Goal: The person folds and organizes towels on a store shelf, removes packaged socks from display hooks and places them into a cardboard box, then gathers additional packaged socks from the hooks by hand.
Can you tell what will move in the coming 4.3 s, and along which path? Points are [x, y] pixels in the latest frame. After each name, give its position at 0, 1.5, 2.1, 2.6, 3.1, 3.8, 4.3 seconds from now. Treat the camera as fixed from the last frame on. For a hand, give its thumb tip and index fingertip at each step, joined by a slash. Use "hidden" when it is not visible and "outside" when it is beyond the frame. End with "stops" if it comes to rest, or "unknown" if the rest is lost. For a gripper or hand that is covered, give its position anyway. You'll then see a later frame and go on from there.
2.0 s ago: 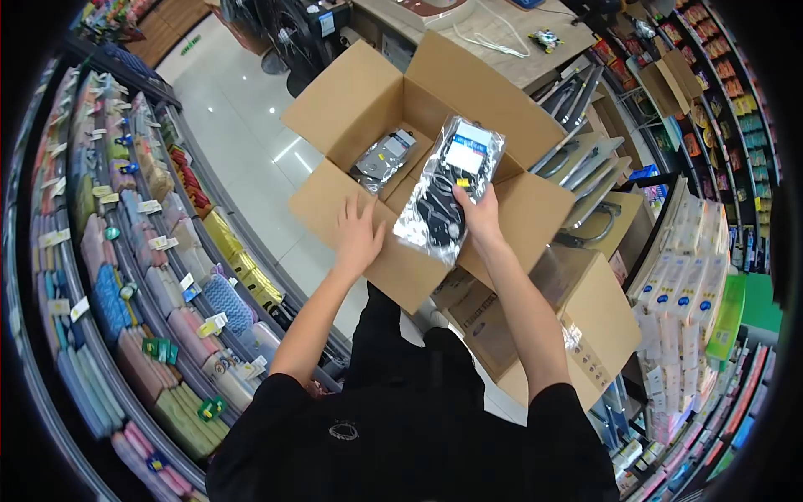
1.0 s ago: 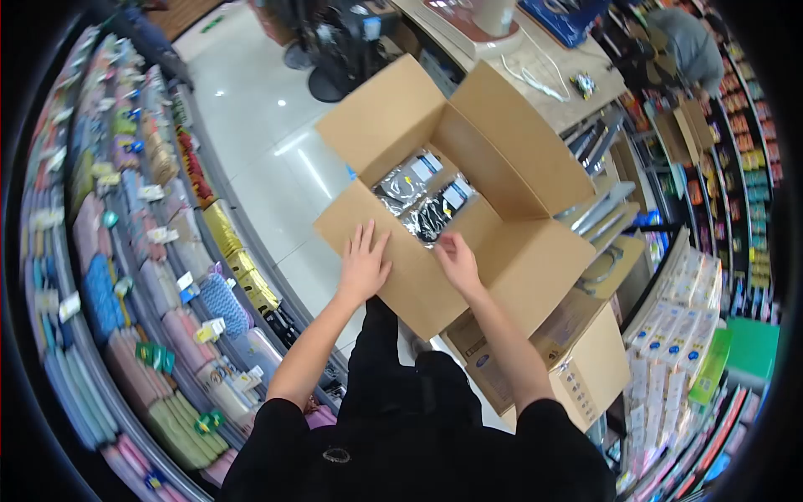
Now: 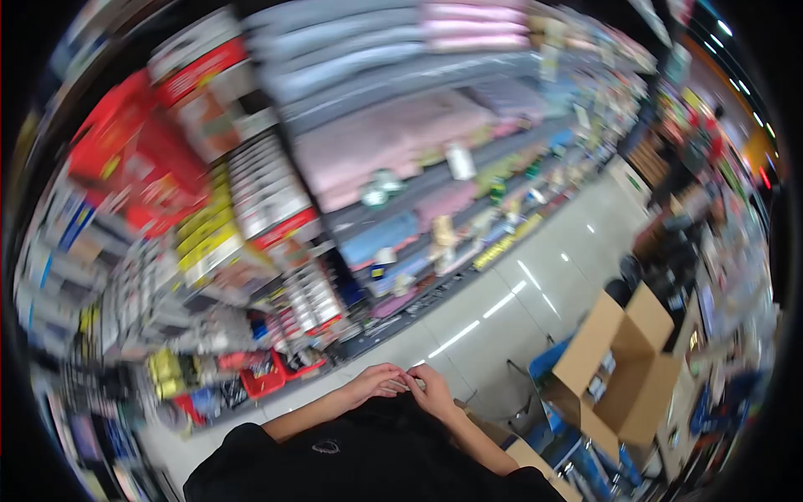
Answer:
left hand: [395, 370]/[403, 374] [151, 479]/[154, 481] [129, 459]/[128, 457] [120, 453]/[118, 452] [119, 449]/[118, 444] [126, 460]/[124, 450] [126, 460]/[124, 451]
right hand: [408, 377]/[409, 375] [142, 469]/[143, 468] [122, 456]/[123, 455] [116, 447]/[114, 444] [103, 379]/[103, 376] [100, 362]/[99, 347] [102, 358]/[104, 350]

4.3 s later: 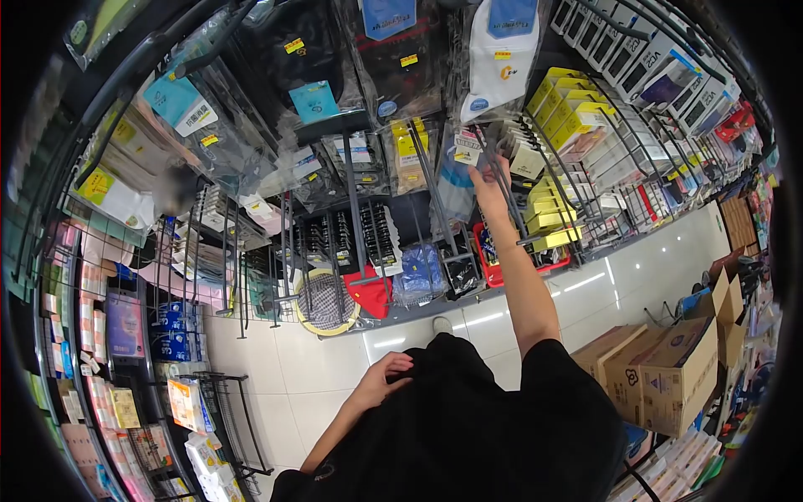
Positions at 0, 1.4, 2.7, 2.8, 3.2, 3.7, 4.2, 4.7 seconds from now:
blue and gray sock pack: [459, 171] [490, 243] [388, 319] [394, 313] [412, 318] [416, 348] [432, 359] hidden
black, orange and white sock pack: hidden [466, 161] [468, 161] [467, 160] [465, 171] [504, 254] [506, 327] [457, 353]
left hand: [410, 381]/[410, 360] [427, 369]/[428, 356] [382, 323]/[376, 313] [390, 321]/[383, 311] [413, 324]/[405, 313] [417, 359]/[407, 345] [429, 375]/[418, 360] [451, 351]/[438, 340]
right hand: [471, 168]/[492, 157] [506, 234]/[503, 220] [477, 171]/[496, 151] [476, 170]/[492, 153] [472, 164]/[475, 161] [512, 243]/[510, 233] [515, 307]/[509, 295] [458, 320]/[456, 306]

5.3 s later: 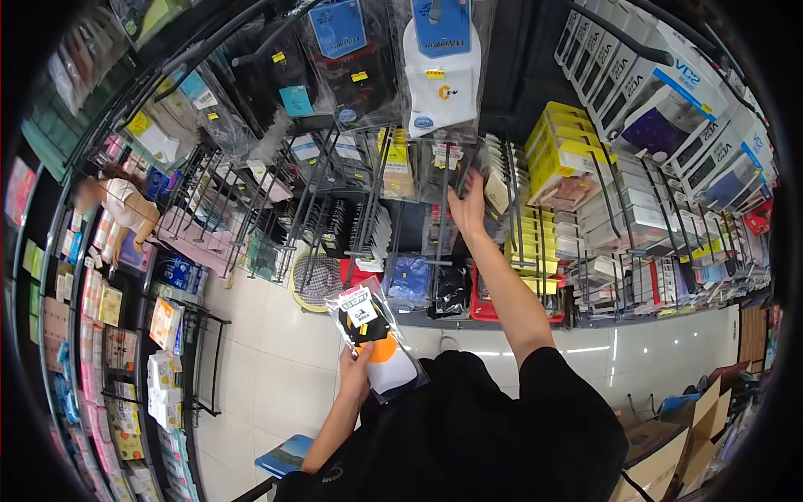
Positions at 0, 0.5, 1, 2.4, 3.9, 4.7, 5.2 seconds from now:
black and dark gray sock pack: [442, 172] [435, 192] [438, 287] [362, 345] [363, 335] hidden hidden
black sock pack with green stripe: hidden hidden [441, 168] [438, 172] [434, 309] [354, 357] [376, 385]
left hand: [371, 342]/[368, 334] [375, 342]/[370, 333] [374, 342]/[372, 333] [350, 346]/[350, 339] [353, 337]/[352, 329] [369, 353]/[361, 333] [396, 393]/[388, 353]
right hand: [448, 186]/[472, 167] [443, 190]/[448, 180] [446, 284]/[444, 265] [443, 181]/[461, 168] [459, 300]/[462, 290] [369, 332]/[377, 303] [399, 380]/[419, 352]

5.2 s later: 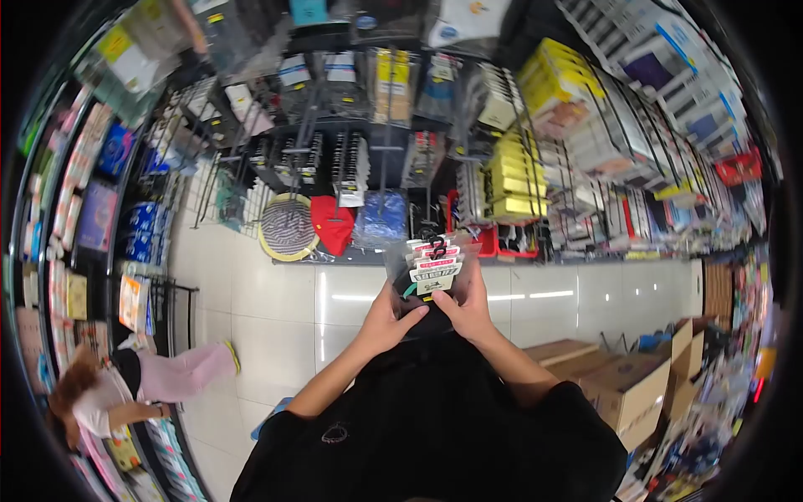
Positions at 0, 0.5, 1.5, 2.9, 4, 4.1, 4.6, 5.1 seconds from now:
black sock pack with green stripe: [430, 286] [556, 330] [660, 389] [451, 301] [529, 277] [527, 276] [513, 277] [526, 282]
left hand: [425, 310]/[409, 268] [546, 340]/[549, 301] [610, 361]/[619, 341] [423, 316]/[396, 297] [483, 299]/[450, 277] [481, 299]/[449, 277] [479, 295]/[448, 270] [490, 300]/[465, 274]
right hand: [435, 289]/[451, 256] [558, 338]/[572, 311] [659, 391]/[661, 392] [473, 236]/[471, 220] [563, 229]/[562, 221] [560, 228]/[559, 220] [537, 222]/[536, 213] [544, 226]/[545, 221]

